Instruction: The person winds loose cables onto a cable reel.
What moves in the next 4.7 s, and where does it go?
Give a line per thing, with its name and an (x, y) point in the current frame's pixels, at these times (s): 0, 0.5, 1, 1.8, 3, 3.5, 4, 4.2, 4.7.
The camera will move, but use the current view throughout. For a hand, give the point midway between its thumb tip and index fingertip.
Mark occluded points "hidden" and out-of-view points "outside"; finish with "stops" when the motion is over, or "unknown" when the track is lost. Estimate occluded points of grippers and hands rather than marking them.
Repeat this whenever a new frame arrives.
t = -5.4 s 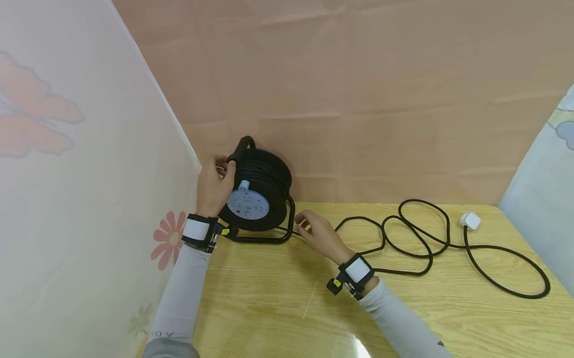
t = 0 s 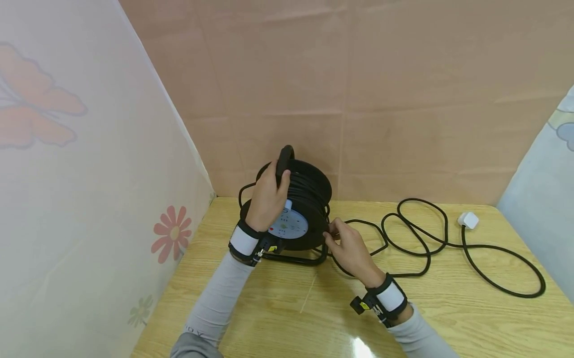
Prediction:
left hand: (290, 166) (293, 167) (261, 178) (294, 215) (306, 217) (321, 224) (326, 231) (325, 231) (331, 236)
right hand: (330, 235) (332, 236) (332, 245) (326, 256) (338, 243) stops

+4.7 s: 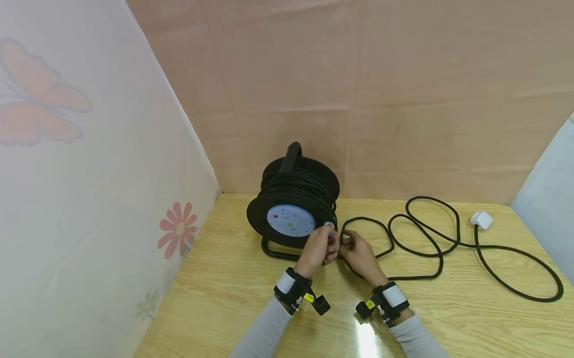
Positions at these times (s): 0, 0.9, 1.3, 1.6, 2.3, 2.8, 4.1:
left hand: (339, 235) (340, 244) (337, 245) (337, 245) (336, 247) (334, 250) (323, 255)
right hand: (347, 241) (347, 233) (345, 232) (349, 232) stops

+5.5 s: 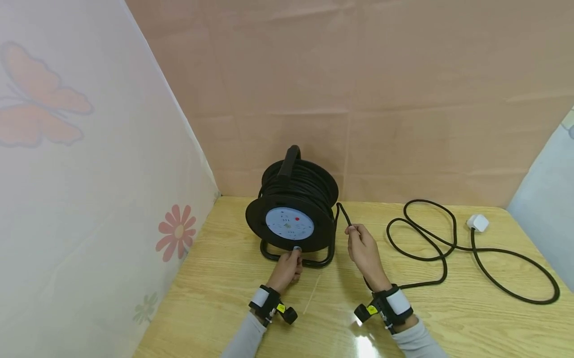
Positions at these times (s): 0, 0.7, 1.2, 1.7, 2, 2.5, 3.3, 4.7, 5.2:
left hand: (305, 257) (290, 255) (282, 253) (276, 250) (270, 247) (266, 243) (259, 235) (257, 223) (259, 218)
right hand: (355, 230) (358, 231) (359, 232) (359, 232) (358, 232) (355, 232) (349, 238) (347, 249) (348, 250)

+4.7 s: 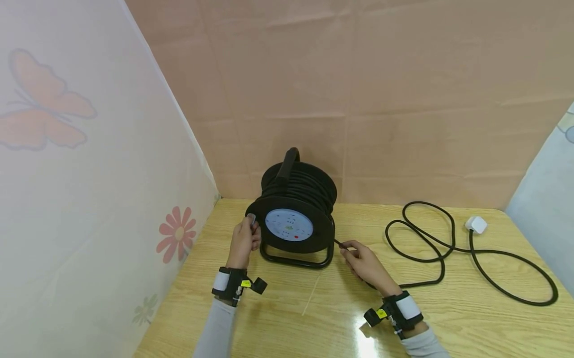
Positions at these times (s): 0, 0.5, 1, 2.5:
left hand: (256, 224) (258, 220) (262, 216) (278, 213)

